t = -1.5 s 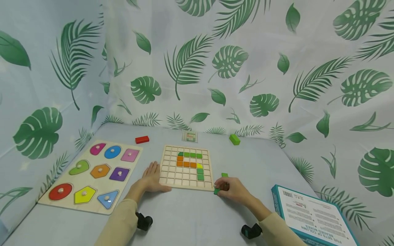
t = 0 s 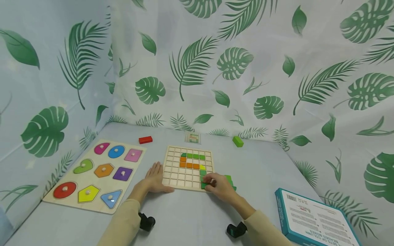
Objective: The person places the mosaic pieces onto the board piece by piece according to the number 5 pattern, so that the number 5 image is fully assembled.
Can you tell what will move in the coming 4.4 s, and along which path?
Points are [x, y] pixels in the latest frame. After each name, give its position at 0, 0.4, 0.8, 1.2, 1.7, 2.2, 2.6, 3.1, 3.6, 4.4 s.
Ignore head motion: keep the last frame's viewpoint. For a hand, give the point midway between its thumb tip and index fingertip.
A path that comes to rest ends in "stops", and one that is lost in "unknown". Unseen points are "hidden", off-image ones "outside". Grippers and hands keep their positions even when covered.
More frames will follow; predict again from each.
green square tile: hidden hidden hidden hidden hidden [223, 185] [223, 185] [222, 184] [220, 181] [203, 180]
right hand: [210, 183] [210, 182] [211, 182] [211, 181] [219, 175] [228, 174] [229, 178] [227, 182] [226, 178] [208, 177]

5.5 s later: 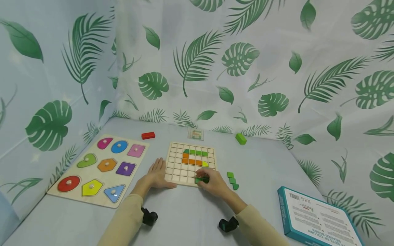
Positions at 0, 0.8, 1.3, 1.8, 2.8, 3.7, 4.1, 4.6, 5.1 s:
green square tile: [232, 180] [232, 180] [232, 180] [231, 181] [218, 178] [194, 178] [191, 179] stops
right hand: [204, 177] [229, 174] [239, 176] [240, 179] [226, 175] [202, 176] [198, 176] [199, 176] [212, 175]

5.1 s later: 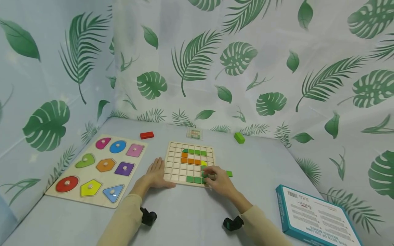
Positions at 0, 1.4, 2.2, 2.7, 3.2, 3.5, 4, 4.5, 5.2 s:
dark green quarter-circle tile: hidden [228, 188] [221, 179] [206, 173] [192, 172] [186, 175] [182, 177] stops
right hand: [211, 174] [234, 184] [229, 176] [215, 170] [199, 171] [193, 173] [190, 175] [191, 174] [219, 166]

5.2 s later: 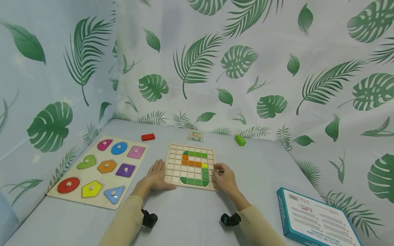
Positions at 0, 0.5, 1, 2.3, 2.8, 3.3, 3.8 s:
light green square tile: [230, 175] [230, 175] [231, 175] [198, 169] [187, 170] [183, 172] [183, 173]
right hand: [220, 168] [233, 171] [236, 173] [203, 167] [193, 168] [189, 169] [193, 168]

